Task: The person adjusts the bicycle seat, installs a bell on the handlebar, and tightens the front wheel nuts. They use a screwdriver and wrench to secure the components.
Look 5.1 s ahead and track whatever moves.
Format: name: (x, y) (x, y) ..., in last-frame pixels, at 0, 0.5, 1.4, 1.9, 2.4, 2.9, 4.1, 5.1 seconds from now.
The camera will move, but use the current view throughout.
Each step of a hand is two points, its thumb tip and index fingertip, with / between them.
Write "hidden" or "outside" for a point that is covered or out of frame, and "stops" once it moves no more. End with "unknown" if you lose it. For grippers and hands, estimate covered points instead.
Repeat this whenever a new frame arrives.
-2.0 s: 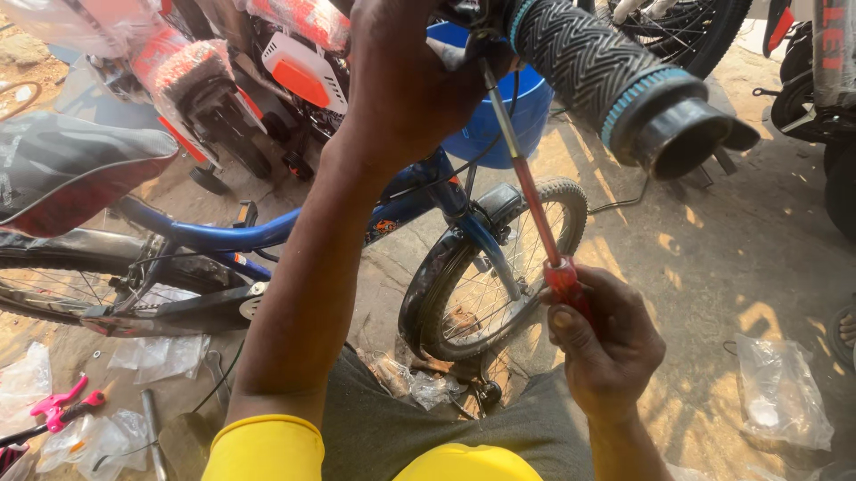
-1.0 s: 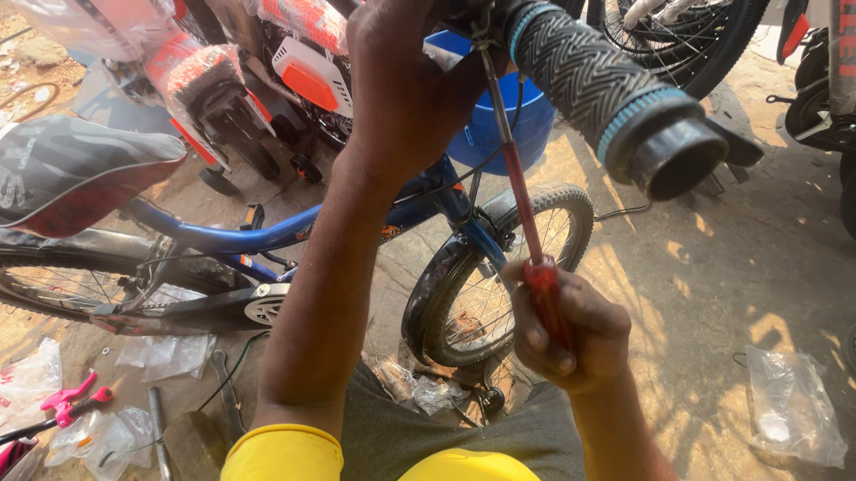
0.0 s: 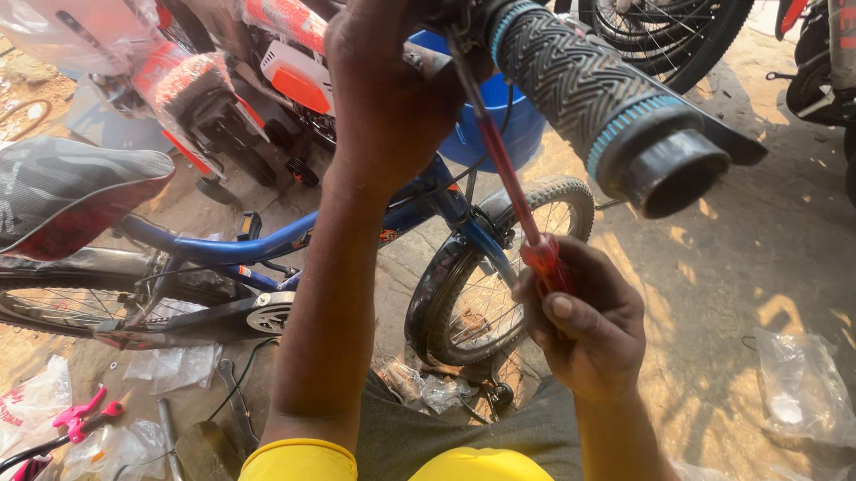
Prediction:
red-handled screwdriver: (527, 222) (527, 230) (546, 225) (536, 223) (524, 229) (521, 204) (537, 252) (529, 269)
blue bicycle with basket: (412, 206) (410, 209) (411, 205) (414, 204) (415, 204) (419, 205) (394, 216) (394, 216)
left hand: (489, 43)/outside (500, 38)/outside (493, 31)/outside (499, 41)/outside (491, 42)/outside (456, 52)/outside (464, 66)/(478, 58) (452, 80)/(470, 59)
right hand: (561, 302)/(546, 242) (575, 298)/(533, 255) (559, 286)/(578, 246) (576, 281)/(549, 252) (539, 289)/(532, 214) (517, 223)/(521, 199) (522, 222)/(513, 218) (518, 237)/(503, 230)

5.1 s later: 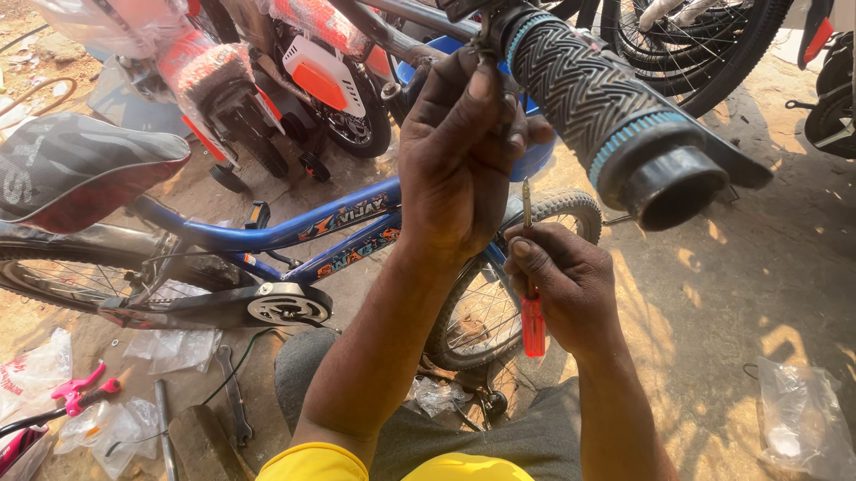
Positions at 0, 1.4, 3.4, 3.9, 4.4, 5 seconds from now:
red-handled screwdriver: (530, 278) (527, 282) (568, 289) (557, 307) (678, 334) (703, 389)
blue bicycle with basket: (399, 214) (399, 214) (412, 202) (408, 203) (419, 205) (411, 210)
left hand: (465, 86)/(484, 67) (470, 68)/(494, 73) outside (435, 9)/outside (360, 30)/(344, 16) (537, 395)/(542, 358)
right hand: (521, 246)/(507, 237) (519, 240)/(504, 235) (557, 229)/(538, 222) (539, 244)/(524, 236) (661, 298)/(653, 294) (659, 360)/(645, 349)

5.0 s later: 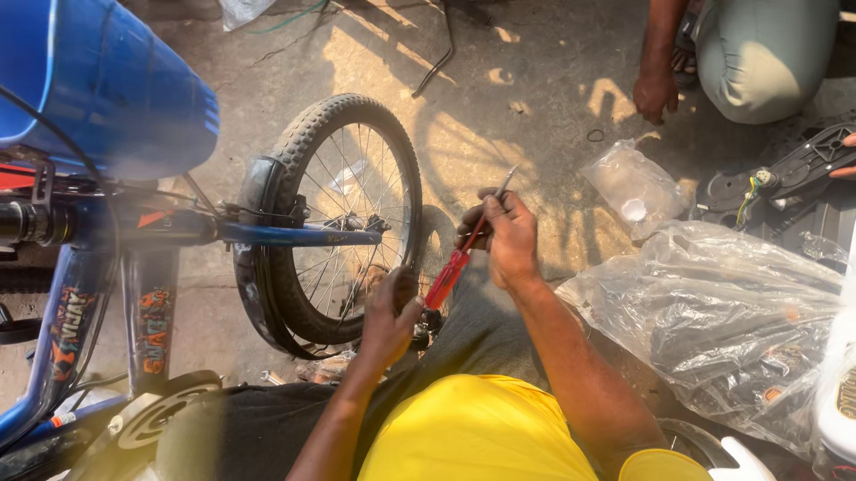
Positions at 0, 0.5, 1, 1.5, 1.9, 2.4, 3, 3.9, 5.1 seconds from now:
red-handled screwdriver: (471, 240) (426, 256) (460, 246) (567, 182) (663, 103) (550, 111) (550, 111) hidden hidden
black bicycle bell: (431, 321) (431, 321) (431, 321) (431, 321) (431, 321) (431, 321) (422, 284) (361, 255) outside
left hand: (428, 301)/(414, 267) (416, 293)/(411, 260) (442, 275)/(436, 249) (452, 227)/(437, 174) (376, 223)/(374, 215) (376, 260)/(370, 245) (377, 279)/(369, 271) (337, 253)/(366, 240) outside
right hand: (492, 200)/(478, 198) (492, 215)/(486, 204) (490, 238)/(487, 228) (585, 191)/(581, 185) (658, 119)/(660, 115) (525, 195)/(528, 183) (423, 299)/(422, 284) (416, 292)/(413, 285) (338, 272)/(336, 266)

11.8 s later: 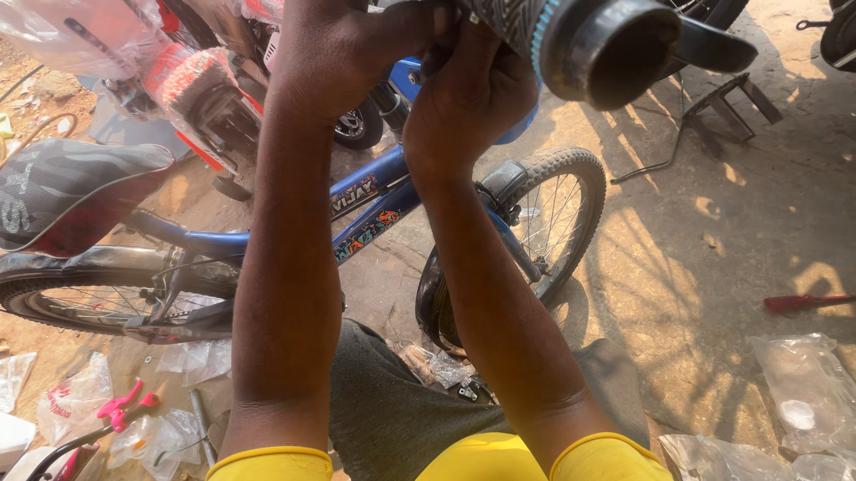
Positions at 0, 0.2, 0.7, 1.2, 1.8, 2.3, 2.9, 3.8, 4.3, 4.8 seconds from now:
left hand: (429, 23)/outside (435, 25)/outside (451, 14)/outside (454, 13)/outside (469, 7)/outside (479, 28)/outside (454, 14)/outside outside outside outside
right hand: (479, 12)/(437, 52) (481, 28)/(483, 16) (514, 1)/outside (519, 3)/outside outside outside outside/(507, 23) outside/(493, 15) outside/(491, 29) outside/(490, 21)

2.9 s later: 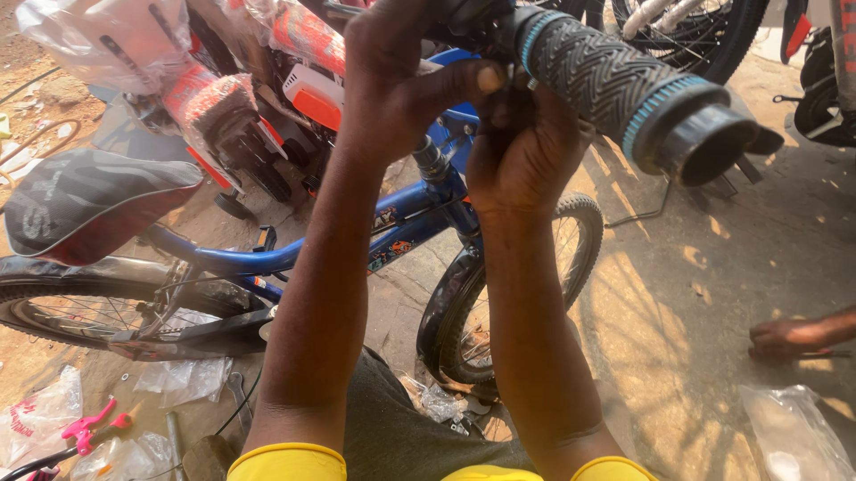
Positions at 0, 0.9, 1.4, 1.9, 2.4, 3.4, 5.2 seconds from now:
left hand: (494, 76)/outside (447, 56)/(473, 17) (449, 62)/outside (437, 46)/(471, 5) (440, 33)/outside (448, 41)/(482, 6) unknown
right hand: (544, 65)/(535, 85) (546, 63)/(523, 77) (545, 62)/(523, 90) (551, 59)/(521, 82) (516, 94)/(507, 84) (501, 85)/(495, 73) (485, 222)/(485, 220)

